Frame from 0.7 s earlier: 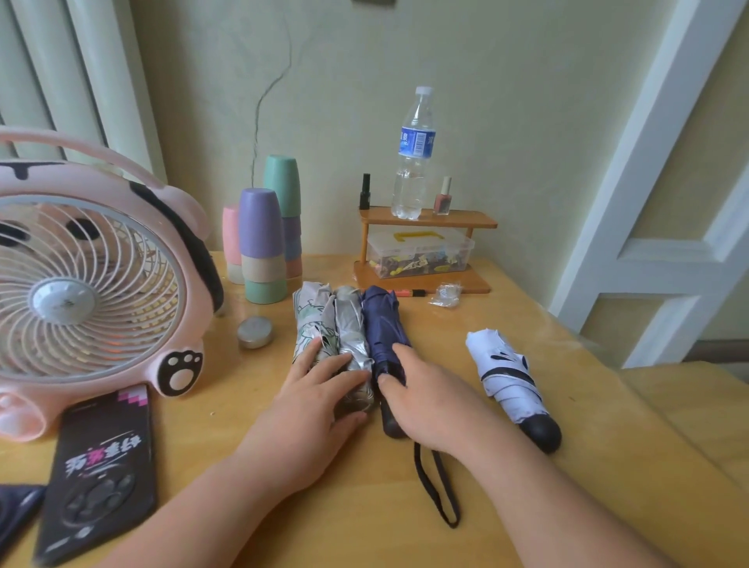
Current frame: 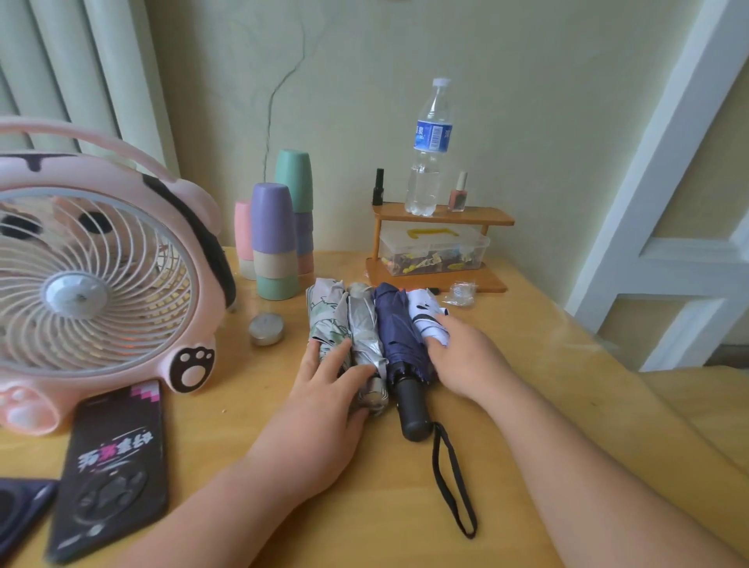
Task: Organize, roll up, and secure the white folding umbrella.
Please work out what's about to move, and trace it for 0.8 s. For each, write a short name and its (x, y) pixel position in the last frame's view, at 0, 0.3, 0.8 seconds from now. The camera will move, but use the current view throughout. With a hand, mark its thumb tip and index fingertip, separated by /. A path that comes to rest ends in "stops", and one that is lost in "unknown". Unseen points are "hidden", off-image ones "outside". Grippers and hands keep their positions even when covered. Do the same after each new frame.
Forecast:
left hand: (367, 396)/(378, 355) (359, 396)/(377, 357) (361, 425)/(360, 368)
right hand: (433, 332)/(437, 312) (425, 332)/(432, 316) (407, 412)/(422, 367)

